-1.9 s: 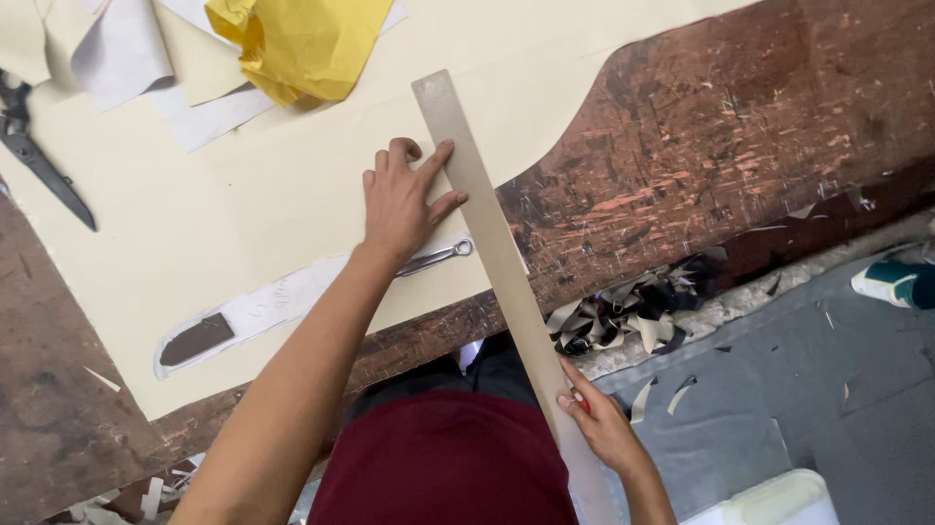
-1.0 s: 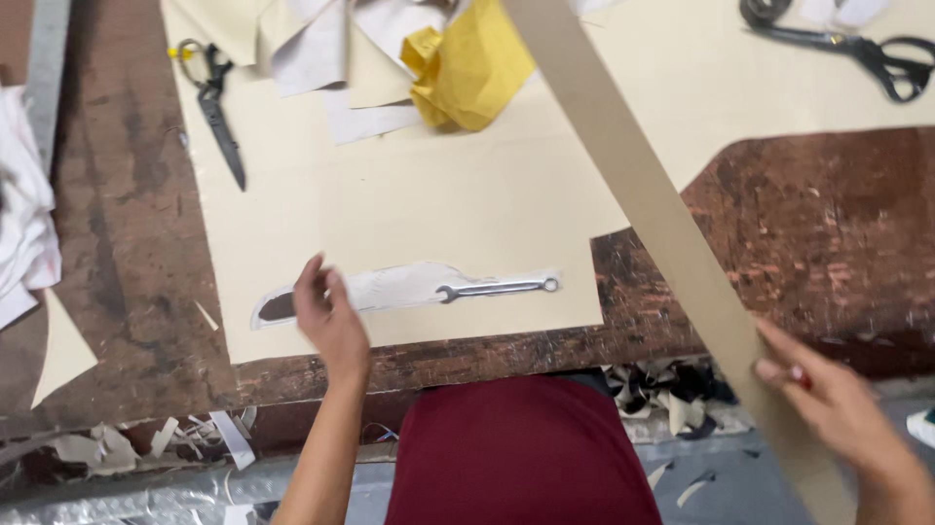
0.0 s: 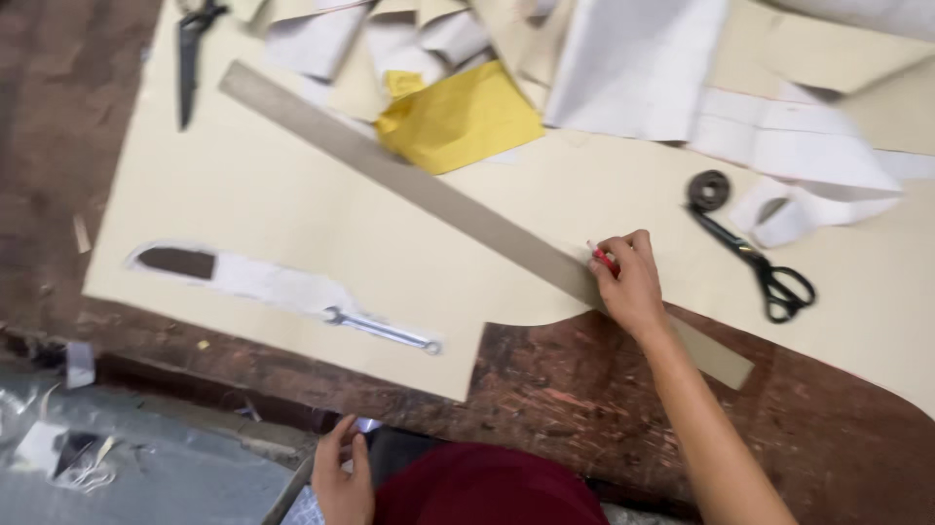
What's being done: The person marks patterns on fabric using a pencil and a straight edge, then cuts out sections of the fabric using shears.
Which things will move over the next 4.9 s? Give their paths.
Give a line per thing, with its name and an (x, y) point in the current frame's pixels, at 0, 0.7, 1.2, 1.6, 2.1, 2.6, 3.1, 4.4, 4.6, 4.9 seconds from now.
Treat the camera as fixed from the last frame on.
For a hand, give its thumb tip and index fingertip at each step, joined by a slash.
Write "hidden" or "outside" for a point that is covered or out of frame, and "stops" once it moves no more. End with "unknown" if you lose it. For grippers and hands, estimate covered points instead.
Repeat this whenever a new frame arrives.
long metal ruler: (489, 227) (489, 227) (474, 206) (594, 296) (587, 304) (588, 307) (590, 311) (582, 301) (563, 297) (540, 291)
red pencil: (602, 257) (678, 245) (672, 239) (672, 239) (672, 239) (672, 239) (672, 239) (587, 247) (521, 278) (486, 267)
left hand: (360, 431)/(351, 410) (384, 392)/(380, 375) (346, 348)/(341, 331) (359, 318)/(349, 298) (449, 274)/(415, 254) (473, 276)/(421, 253) (474, 278)/(420, 257) (476, 274)/(421, 256) stops
right hand: (594, 263)/(600, 251) (679, 243)/(691, 230) (547, 253)/(573, 226) (731, 349)/(717, 328) (734, 339)/(719, 317) (733, 346)/(718, 322) (680, 268)/(692, 234) (626, 248)/(618, 236) (568, 258)/(555, 247) (557, 249)/(537, 239)

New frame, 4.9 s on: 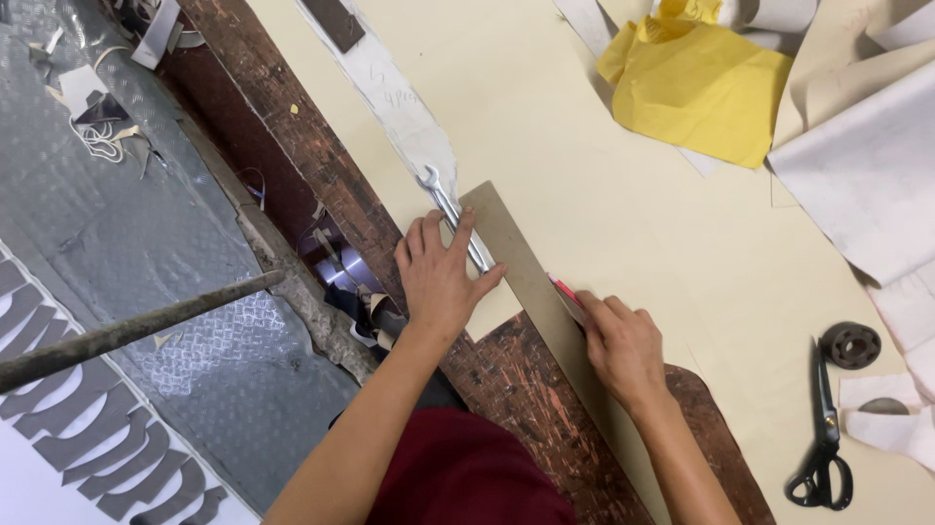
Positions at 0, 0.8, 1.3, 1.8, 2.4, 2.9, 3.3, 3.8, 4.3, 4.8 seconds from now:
long metal ruler: (570, 350) (576, 347) (580, 347) (571, 355) (565, 343) (570, 336) (570, 337) (552, 298) (540, 292) (581, 263)
red pencil: (567, 292) (478, 162) (650, 395) (554, 282) (497, 185) (495, 103) (622, 373) (567, 304) (608, 379) (638, 377)
left hand: (504, 270)/(467, 211) (502, 269)/(467, 212) (478, 251)/(449, 209) (519, 282)/(487, 217) (519, 279)/(487, 212) (519, 275)/(488, 209) (459, 227)/(450, 189) (417, 177)/(401, 148) (403, 175)/(400, 140) (396, 171)/(394, 137)
right hand: (591, 315)/(581, 292) (534, 223)/(524, 198) (603, 443)/(646, 401) (587, 311)/(576, 294) (553, 256)/(541, 236) (580, 217)/(559, 174) (585, 429)/(629, 387) (547, 345)/(585, 325) (572, 413)/(614, 386) (620, 386)/(642, 386)

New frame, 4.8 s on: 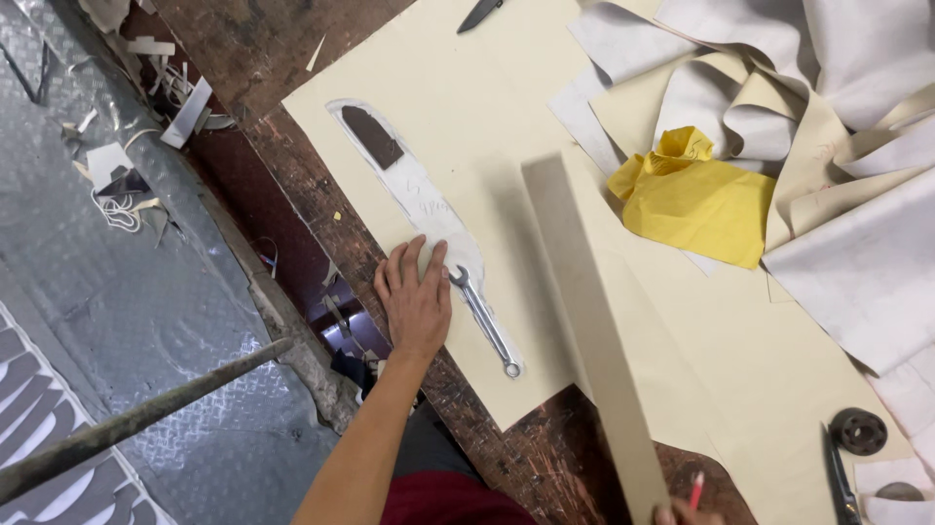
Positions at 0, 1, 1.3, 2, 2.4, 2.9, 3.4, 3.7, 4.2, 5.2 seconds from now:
long metal ruler: (599, 343) (474, 195) stops
red pencil: (695, 493) (426, 151) (299, 64) (324, 71) (332, 51) (239, 62) (239, 70) (249, 61) (251, 45) (434, 126)
left hand: (446, 274)/(446, 243) (242, 117)/(234, 95) (247, 108)/(241, 93) (251, 102)/(241, 89) (250, 100)/(242, 89) (245, 99)/(236, 88) (242, 105)/(241, 86) (244, 106)/(244, 88) (261, 100)/(244, 86) (249, 104)/(242, 86)
right hand: (654, 481)/(674, 480) (433, 172)/(426, 140) (306, 51)/(300, 49) (331, 73)/(328, 65) (342, 51)/(338, 41) (246, 55)/(239, 53) (246, 61)/(239, 62) (256, 49)/(249, 50) (257, 49)/(250, 44) (448, 129)/(441, 113)

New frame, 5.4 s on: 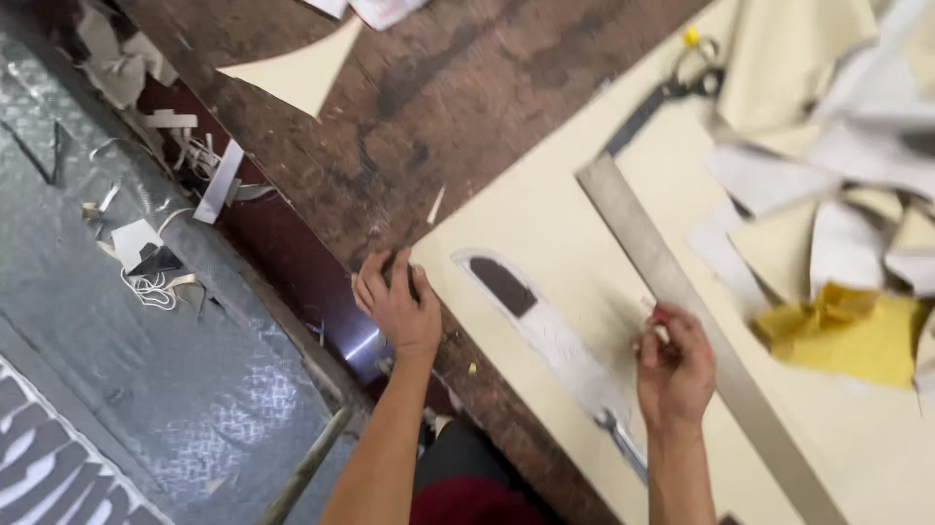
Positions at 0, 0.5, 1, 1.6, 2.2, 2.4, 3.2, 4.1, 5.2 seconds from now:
red pencil: (660, 315) (567, 387) (439, 266) (386, 259) (382, 253) (380, 252) (399, 248) (419, 237) (431, 232)
left hand: (417, 269)/(407, 251) (375, 261)/(382, 238) (381, 216)/(412, 195) (376, 250)/(390, 200) (376, 249)/(391, 192) (372, 250)/(392, 190) (371, 254)/(390, 196) (374, 255)/(391, 195) (376, 251)/(401, 196)
right hand: (679, 325)/(665, 307) (550, 354)/(541, 339) (419, 251)/(417, 249) (393, 274)/(387, 256) (389, 268)/(385, 248) (387, 267)/(383, 250) (404, 265)/(400, 246) (425, 256)/(422, 237) (432, 244)/(434, 230)

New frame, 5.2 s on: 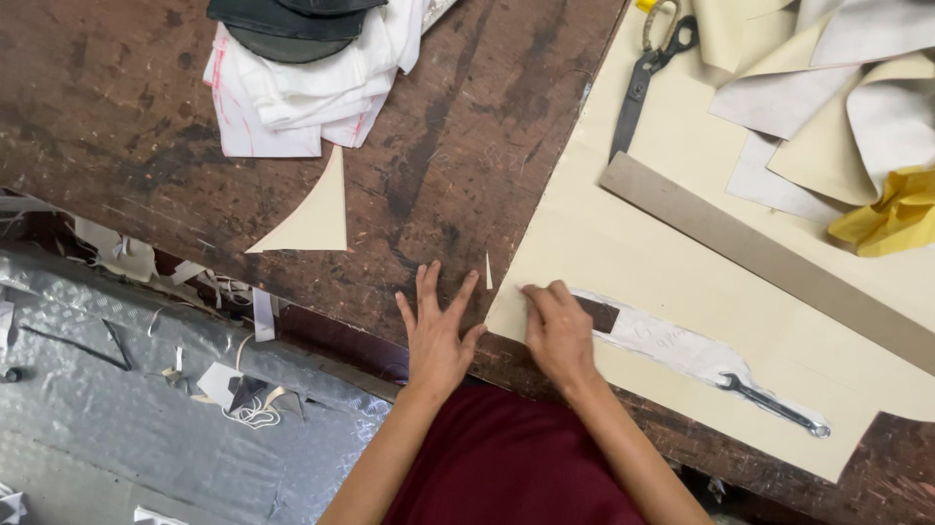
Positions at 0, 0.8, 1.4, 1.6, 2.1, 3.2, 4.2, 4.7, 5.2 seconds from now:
red pencil: (522, 289) (492, 335) (560, 289) (663, 298) (886, 331) outside stops
black shears with brass pivot: hidden hidden hidden hidden hidden outside outside outside (883, 484)
left hand: (483, 330)/(477, 274) (482, 332)/(466, 272) (482, 336)/(468, 275) (483, 336)/(468, 276) (485, 326)/(465, 277) (875, 481)/(883, 451) (918, 457)/(906, 421) (924, 450)/(926, 414) (889, 464)/(909, 419)
right hand: (531, 300)/(524, 286) (507, 337)/(498, 331) (566, 294)/(562, 287) (662, 307)/(661, 289) (866, 339)/(878, 312) outside outside outside outside/(875, 520)

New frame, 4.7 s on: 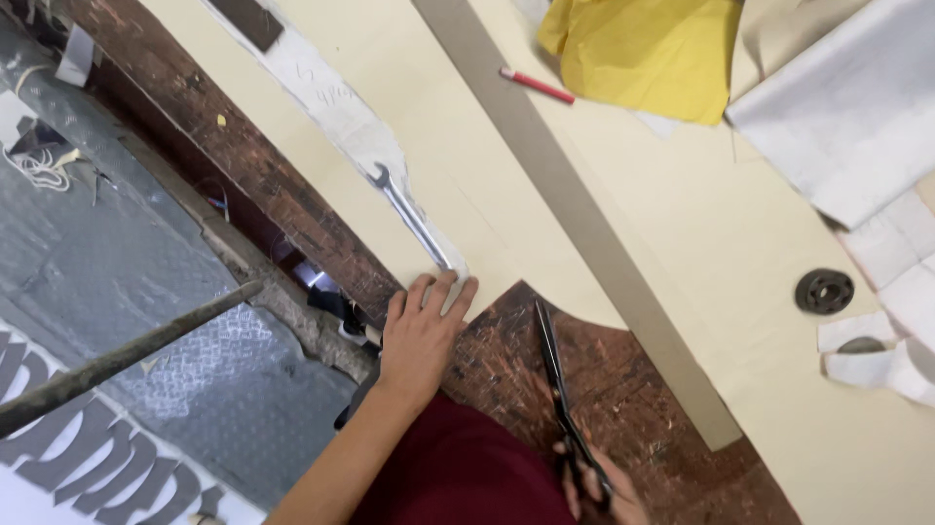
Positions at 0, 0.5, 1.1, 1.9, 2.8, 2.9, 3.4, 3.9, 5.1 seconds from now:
black shears with brass pivot: (562, 408) (469, 390) (439, 368) (439, 352) (558, 360) (562, 357) (566, 345) (568, 313) (550, 270)
left hand: (460, 321)/(469, 277) (427, 327)/(459, 283) (429, 329)/(453, 276) (432, 325)/(451, 276) (441, 321)/(463, 278) (435, 321)/(464, 279) (436, 322)/(470, 279) (444, 321)/(475, 274) (455, 315)/(478, 269)
right hand: (584, 465)/(559, 446) (453, 445)/(445, 421) (406, 413)/(403, 389) (400, 397)/(404, 375) (586, 415)/(574, 391) (589, 414)/(575, 389) (599, 398)/(585, 379) (606, 365)/(596, 345) (582, 309)/(568, 297)

